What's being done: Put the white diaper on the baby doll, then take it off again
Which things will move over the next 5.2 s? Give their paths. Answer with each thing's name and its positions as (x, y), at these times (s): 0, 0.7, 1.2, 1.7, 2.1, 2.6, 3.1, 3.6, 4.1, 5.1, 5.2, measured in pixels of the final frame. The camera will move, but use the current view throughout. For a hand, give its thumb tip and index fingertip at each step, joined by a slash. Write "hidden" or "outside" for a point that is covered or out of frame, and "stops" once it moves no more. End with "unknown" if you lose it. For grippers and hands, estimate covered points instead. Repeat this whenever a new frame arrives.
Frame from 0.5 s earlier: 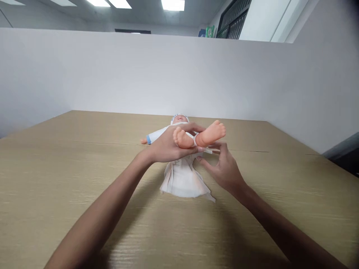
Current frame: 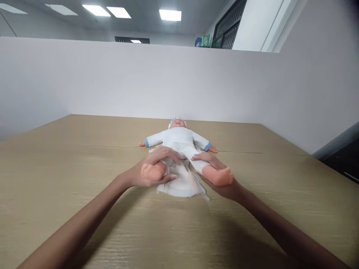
baby doll in white outfit: (179, 145) (178, 147) (178, 147) (180, 160) stops
white diaper: (181, 178) (181, 178) (181, 178) (181, 176) (181, 159) (180, 150) (181, 161) (183, 164) stops
left hand: (178, 179)/(182, 167) (155, 183)/(172, 179) (160, 183)/(173, 176) (167, 185)/(171, 181) (174, 155)/(174, 154) (176, 134)/(175, 136) (174, 146)/(173, 150) (182, 141)/(179, 141) (200, 160)/(195, 153) (197, 162)/(195, 139) (193, 159)/(191, 139)
right hand: (198, 169)/(193, 157) (205, 187)/(197, 182) (210, 180)/(198, 182) (195, 190)/(190, 178) (195, 156)/(195, 162) (187, 139)/(186, 141) unknown

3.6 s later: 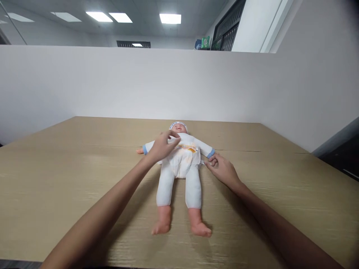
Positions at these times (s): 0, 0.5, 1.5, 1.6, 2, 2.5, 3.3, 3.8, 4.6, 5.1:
left hand: (181, 139)/(179, 140) (199, 157)/(194, 151) (196, 159)/(194, 138) (192, 156)/(190, 137) (157, 159)/(157, 153) (152, 155)/(150, 160) (155, 147)/(152, 154) (168, 146)/(165, 151) (173, 152)/(173, 149) (171, 159)/(177, 152)
right hand: (205, 161)/(210, 162) (207, 160)/(215, 168) (194, 164)/(189, 148) (194, 165)/(188, 149) (193, 161)/(188, 149) (166, 151)/(172, 149) (157, 158)/(167, 162) (169, 153)/(176, 153) (174, 154)/(176, 146) (183, 178)/(180, 180)

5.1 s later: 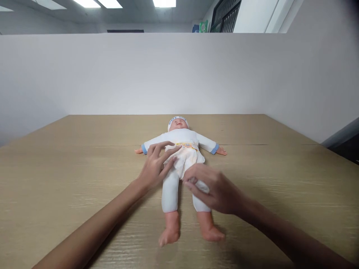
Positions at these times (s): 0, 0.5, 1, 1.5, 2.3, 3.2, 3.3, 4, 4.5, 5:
left hand: (174, 159)/(181, 152) (180, 181)/(173, 184) (178, 178)/(173, 183) (177, 178)/(177, 180) (178, 174)/(169, 166) (177, 169)/(175, 173) (177, 169)/(175, 173) (174, 167)/(174, 172) (174, 168)/(174, 172) (163, 163)/(169, 170)
right hand: (189, 182)/(186, 184) (192, 177)/(197, 181) (190, 184)/(189, 180) (189, 185)/(187, 180) (194, 175)/(196, 175) (194, 173)/(197, 175) (193, 175)/(195, 177) (194, 173)/(196, 176) (195, 174)/(196, 175) (213, 160)/(209, 164)

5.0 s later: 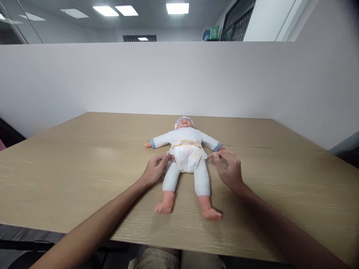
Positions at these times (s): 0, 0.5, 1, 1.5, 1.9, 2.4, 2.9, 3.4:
baby doll in white outfit: (187, 152) (186, 152) (187, 154) (207, 173) outside outside outside outside
white diaper: (187, 157) (187, 157) (188, 159) (215, 186) outside outside outside outside
left hand: (170, 154)/(174, 161) (166, 146)/(162, 137) (168, 142)/(165, 136) (172, 155)/(160, 146) outside outside outside outside
right hand: (214, 155)/(210, 159) (210, 147)/(213, 138) (205, 144)/(208, 142) (220, 146)/(217, 147) outside outside outside outside

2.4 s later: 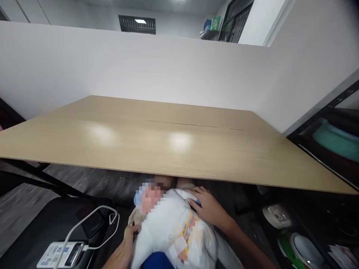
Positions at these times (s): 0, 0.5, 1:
left hand: outside/(145, 231) (134, 249)/(148, 221) (199, 242)/(200, 234)
right hand: (190, 200)/(184, 195) (195, 214)/(190, 214) (198, 201)/(196, 208)

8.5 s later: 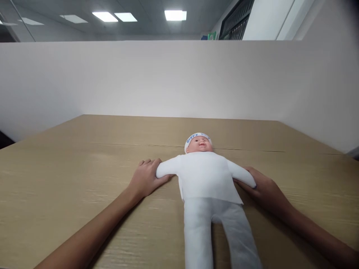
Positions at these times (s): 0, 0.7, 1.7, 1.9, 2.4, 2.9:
baby doll in white outfit: (209, 196) (197, 156) (193, 147) stops
left hand: (172, 175)/(160, 172) (172, 147)/(162, 143) (161, 143)/(158, 138) (160, 143)/(158, 138) (161, 144)/(158, 139) (159, 141)/(158, 138)
right hand: (236, 179)/(236, 173) (216, 148)/(220, 145) (225, 144)/(226, 139) stops

